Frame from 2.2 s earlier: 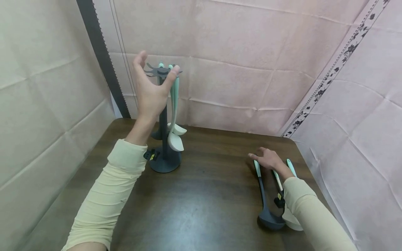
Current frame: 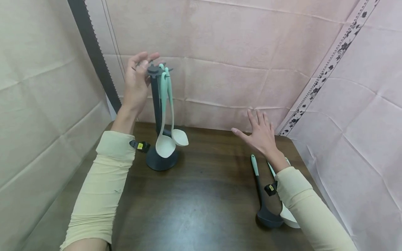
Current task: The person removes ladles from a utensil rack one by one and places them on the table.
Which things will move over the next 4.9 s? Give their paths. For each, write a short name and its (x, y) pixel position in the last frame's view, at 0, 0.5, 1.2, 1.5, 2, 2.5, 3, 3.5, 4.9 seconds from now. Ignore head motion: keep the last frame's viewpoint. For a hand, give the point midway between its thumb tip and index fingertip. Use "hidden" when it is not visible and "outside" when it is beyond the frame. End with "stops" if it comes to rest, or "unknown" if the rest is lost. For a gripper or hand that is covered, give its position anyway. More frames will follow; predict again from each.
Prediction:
white ladle with mint handle: (164, 119) (164, 119) (164, 119) (164, 119) (164, 119) (164, 119) (161, 123) (170, 126) (174, 128)
left hand: (145, 57) (151, 55) (148, 62) (149, 63) (147, 64) (146, 64) (147, 64) (146, 63) (152, 65)

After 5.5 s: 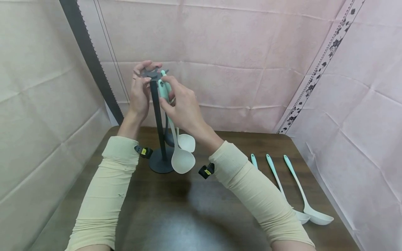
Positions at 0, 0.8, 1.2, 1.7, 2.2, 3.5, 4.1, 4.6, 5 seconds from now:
white ladle with mint handle: (173, 129) (178, 130) (182, 129) (188, 128) (196, 128) (219, 132) (230, 138) (235, 146) (237, 151)
right hand: (159, 89) (165, 87) (170, 86) (180, 86) (189, 87) (216, 93) (227, 100) (233, 109) (234, 114)

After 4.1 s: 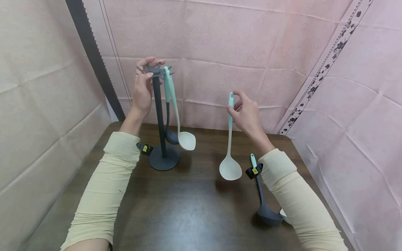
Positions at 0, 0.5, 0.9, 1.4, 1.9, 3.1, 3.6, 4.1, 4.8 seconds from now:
white ladle with mint handle: (230, 137) (235, 145) (237, 151) (237, 157) (238, 163) (238, 174) (239, 177) (241, 179) (241, 181)
right hand: (228, 99) (234, 108) (235, 114) (235, 120) (235, 126) (235, 137) (235, 140) (236, 142) (236, 144)

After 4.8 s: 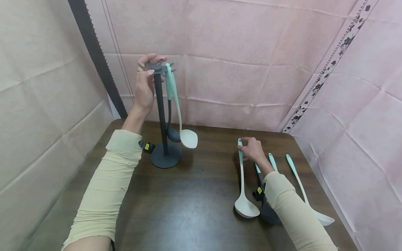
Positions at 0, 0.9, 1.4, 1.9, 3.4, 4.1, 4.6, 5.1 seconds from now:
white ladle with mint handle: (242, 180) (242, 181) (242, 182) (242, 182) (241, 185) (238, 188) stops
right hand: (238, 143) (238, 147) (238, 148) (238, 150) (237, 149) (232, 134) (232, 129) unknown

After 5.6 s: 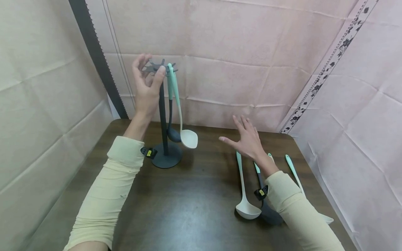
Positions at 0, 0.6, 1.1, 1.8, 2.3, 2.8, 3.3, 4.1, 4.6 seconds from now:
white ladle with mint handle: (180, 111) (180, 111) (180, 111) (180, 111) (180, 111) (180, 111) (180, 111) (169, 117) (171, 119)
right hand: (227, 127) (223, 124) (219, 123) (202, 111) (187, 99) (176, 86) (164, 79) stops

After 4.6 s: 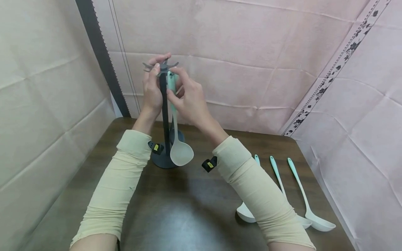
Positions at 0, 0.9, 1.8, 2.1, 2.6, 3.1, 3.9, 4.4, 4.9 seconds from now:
white ladle with mint handle: (175, 121) (176, 125) (178, 127) (179, 127) (179, 128) (180, 127) (185, 127) (192, 129) (202, 133)
right hand: (168, 80) (168, 81) (169, 81) (170, 81) (170, 81) (171, 81) (177, 83) (185, 85) (195, 90)

